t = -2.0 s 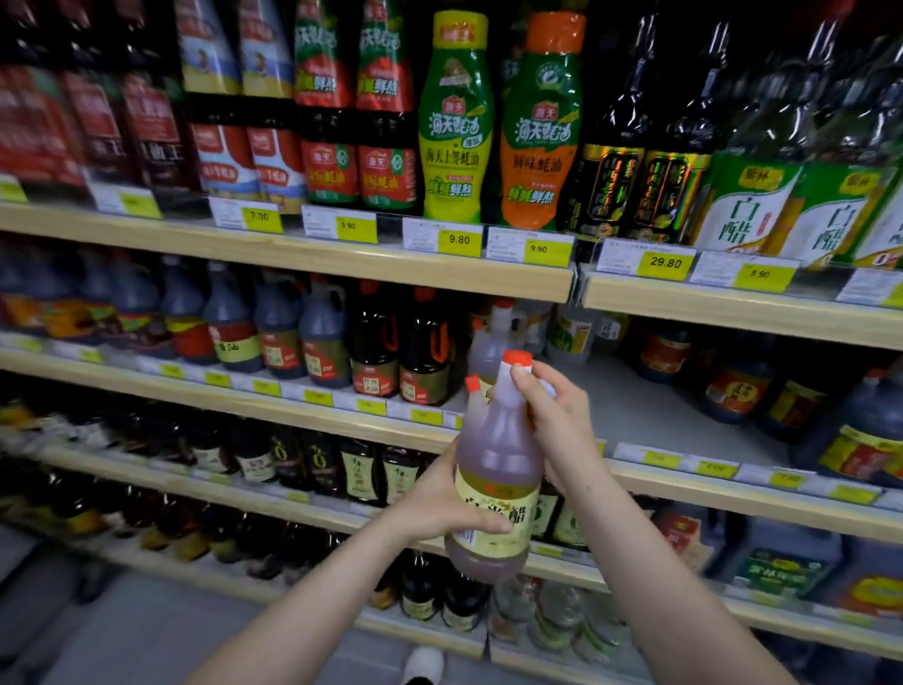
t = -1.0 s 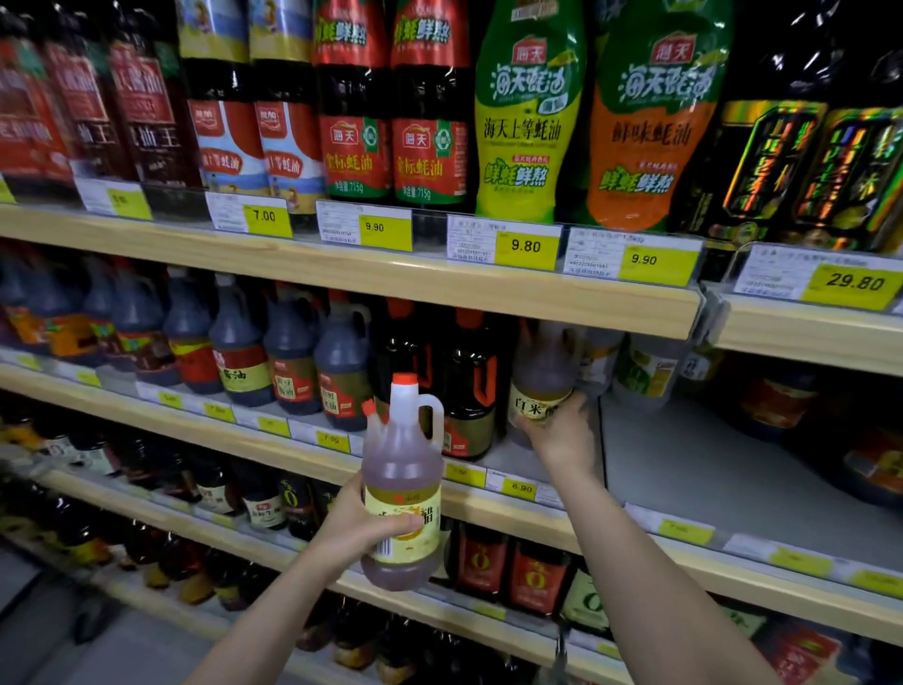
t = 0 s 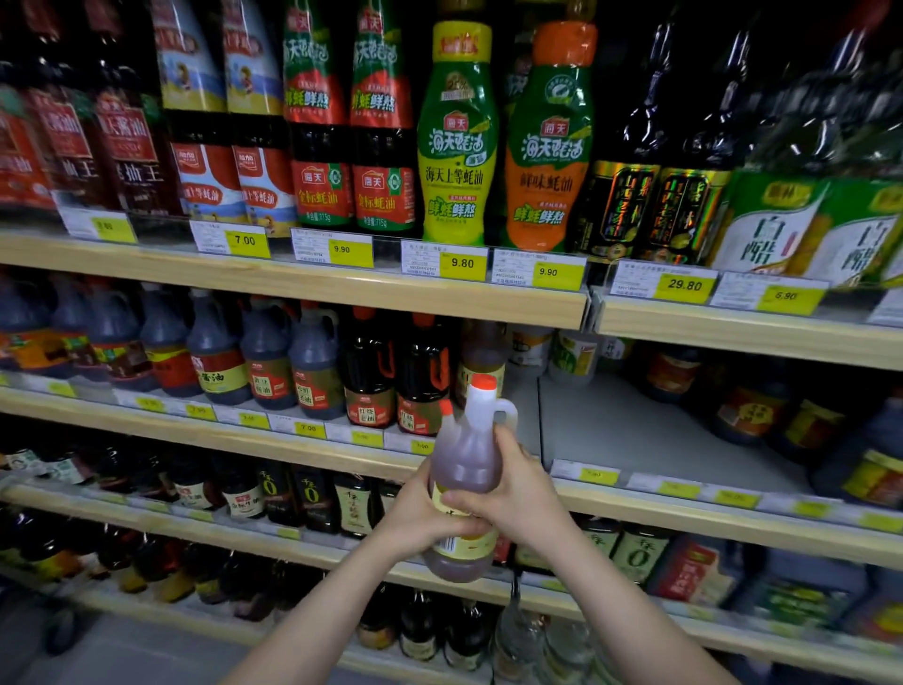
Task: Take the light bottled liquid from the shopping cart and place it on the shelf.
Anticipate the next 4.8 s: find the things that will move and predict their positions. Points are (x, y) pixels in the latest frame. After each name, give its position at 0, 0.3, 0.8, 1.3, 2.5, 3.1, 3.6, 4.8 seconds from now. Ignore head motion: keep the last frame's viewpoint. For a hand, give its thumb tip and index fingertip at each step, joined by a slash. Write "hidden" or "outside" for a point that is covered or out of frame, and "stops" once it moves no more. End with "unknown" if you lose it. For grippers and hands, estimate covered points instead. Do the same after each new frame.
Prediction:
rice vinegar jug with pale yellow label: (466, 483) (492, 404) (483, 383) (476, 388) (523, 381) stops
left hand: (489, 533)/(472, 464) (420, 425)/(410, 400) (424, 465)/(414, 429) (423, 466)/(412, 425) outside outside outside outside
right hand: (440, 496)/(473, 438) (461, 438)/(509, 377) (461, 386)/(508, 343) (460, 393)/(497, 342) outside outside outside outside

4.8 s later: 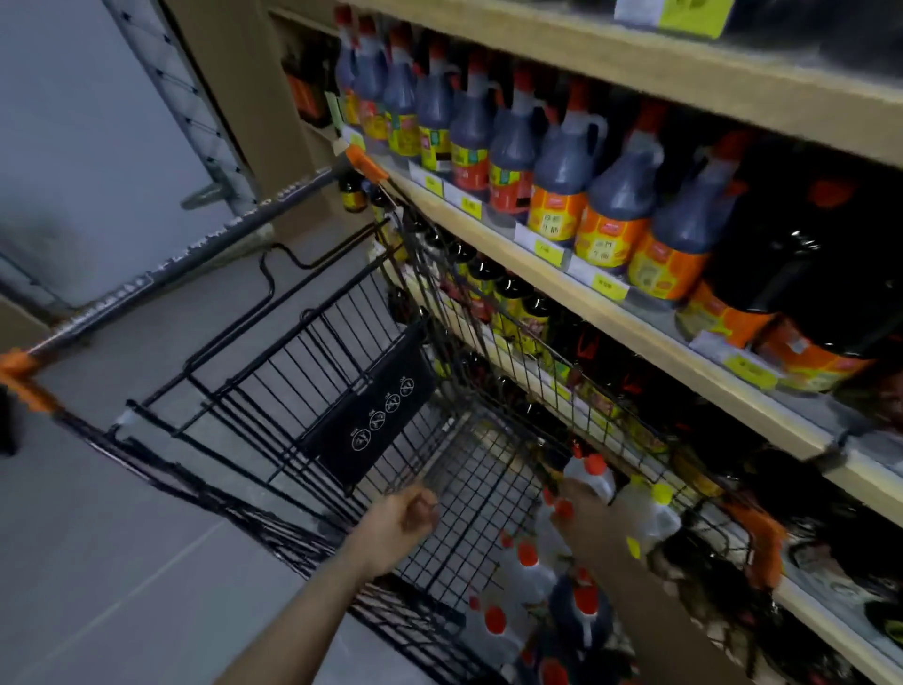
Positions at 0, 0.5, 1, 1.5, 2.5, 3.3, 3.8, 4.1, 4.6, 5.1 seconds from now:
white vinegar jug with orange label: (553, 525) (549, 497) (577, 463) (628, 531) (680, 617) (696, 655) outside hidden hidden hidden
white vinegar jug with orange label: (588, 477) (588, 477) (588, 477) (588, 477) (547, 495) (612, 489) outside outside outside hidden
left hand: (429, 519)/(438, 507) (452, 489)/(451, 479) (546, 537)/(567, 469) (607, 551)/(596, 554) (568, 468)/(569, 460) (756, 346)/(731, 380) outside unknown
right hand: (556, 506)/(556, 489) (567, 479)/(556, 473) (612, 375)/(637, 333) (621, 492)/(657, 487) (678, 572)/(706, 587) (697, 657)/(766, 602) unknown

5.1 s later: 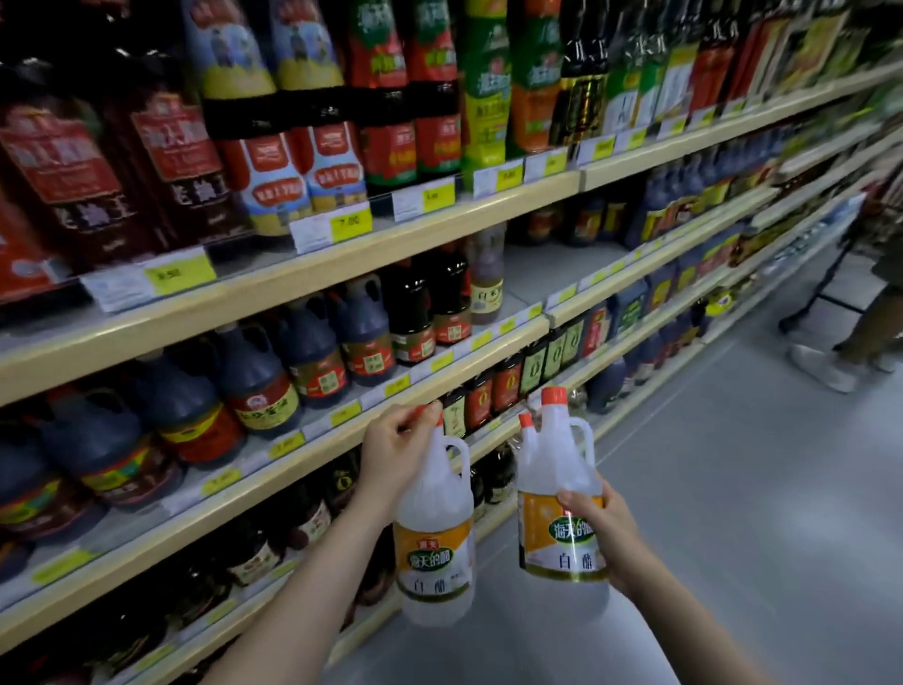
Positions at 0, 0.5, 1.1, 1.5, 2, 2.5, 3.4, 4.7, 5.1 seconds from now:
white vinegar jug with orange label: (562, 511) (744, 366) (724, 290) (704, 235) (650, 217) (558, 236) (565, 225) hidden hidden
white vinegar jug with orange label: (433, 523) (632, 385) (649, 322) (647, 295) (629, 292) (571, 295) (609, 275) (576, 241) (604, 234)
left hand: (434, 403)/(440, 414) (563, 316)/(576, 327) (586, 276)/(596, 279) (576, 250)/(581, 262) (554, 254)/(563, 270) (507, 258)/(512, 276) (540, 239)/(545, 249) (542, 311)/(509, 313) (581, 301)/(568, 296)
right hand: (548, 510)/(550, 472) (701, 392)/(671, 361) (678, 332)/(655, 291) (653, 283)/(645, 240) (606, 262)/(595, 224) (529, 268)/(526, 237) (584, 301)/(553, 276) (563, 280)/(535, 258) (618, 283)/(604, 284)

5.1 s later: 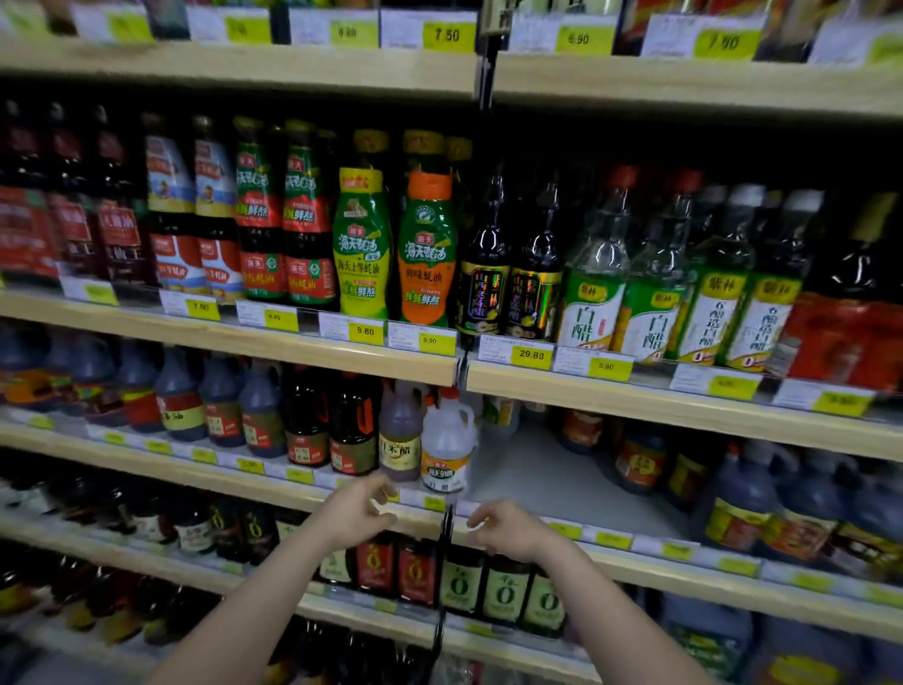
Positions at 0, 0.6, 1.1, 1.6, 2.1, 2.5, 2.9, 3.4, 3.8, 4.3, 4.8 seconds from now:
left hand: (396, 516)/(394, 499) outside outside outside outside outside outside outside outside outside outside
right hand: (463, 533)/(468, 525) (53, 670)/(75, 646) outside outside outside outside outside outside outside outside outside

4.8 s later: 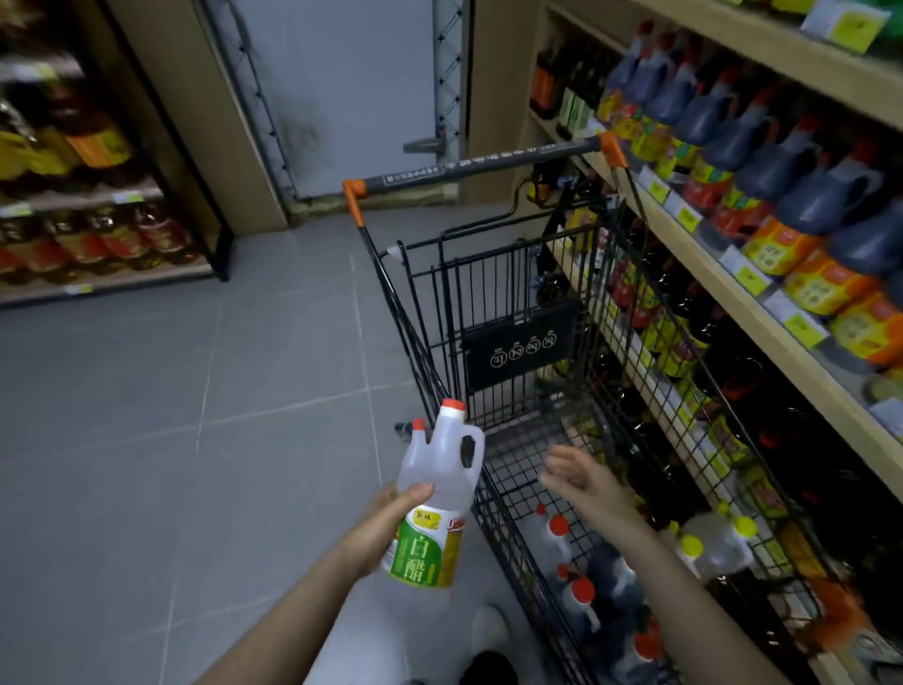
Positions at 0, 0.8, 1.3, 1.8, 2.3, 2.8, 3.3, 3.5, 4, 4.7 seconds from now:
clear vinegar jug with green label: (430, 511) (429, 516) (448, 505) (538, 674) outside hidden hidden hidden hidden hidden
clear vinegar jug with green label: (546, 540) (548, 537) (590, 492) outside outside hidden hidden hidden hidden hidden
left hand: (440, 499)/(446, 488) (442, 492)/(440, 502) (461, 495)/(460, 483) outside/(574, 635) outside unknown
right hand: (536, 478)/(543, 449) (549, 529)/(554, 525) (643, 435)/(645, 438) outside unknown

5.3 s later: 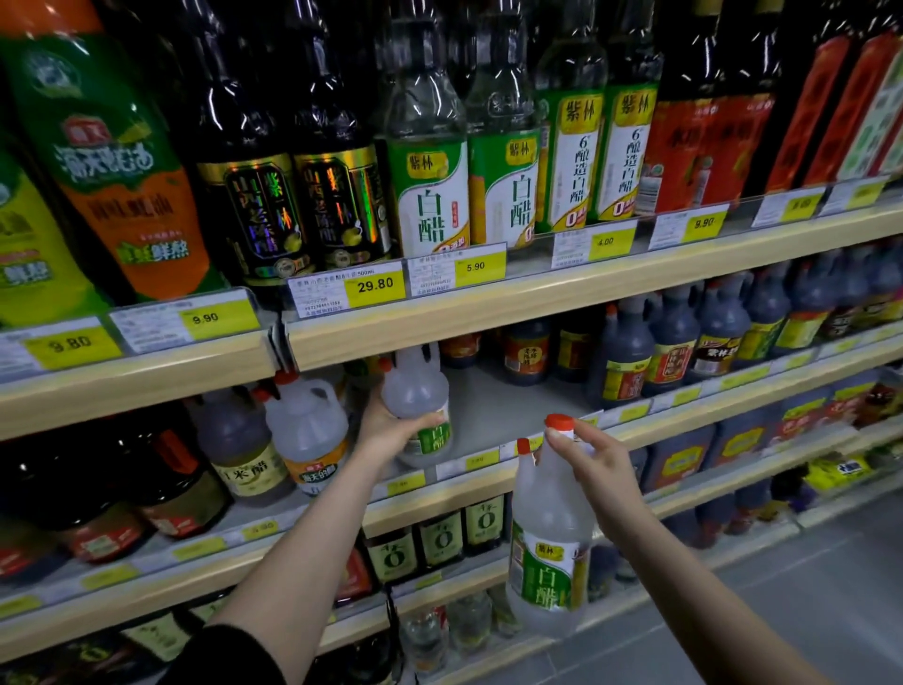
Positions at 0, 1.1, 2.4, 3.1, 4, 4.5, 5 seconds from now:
clear vinegar jug with green label: (418, 405) (440, 408) (404, 364) (404, 364) (404, 364) hidden hidden
clear vinegar jug with green label: (552, 534) (387, 621) (421, 555) (384, 414) (433, 418) (433, 418) hidden
left hand: (443, 414)/(413, 376) (420, 622)/(379, 567) (453, 568)/(420, 515) (380, 548)/(307, 474) (379, 630)/(369, 606) unknown
right hand: (546, 433)/(548, 427) (456, 436)/(461, 416) (406, 570)/(396, 486) (364, 423)/(391, 356) (449, 566)/(441, 538) outside unknown

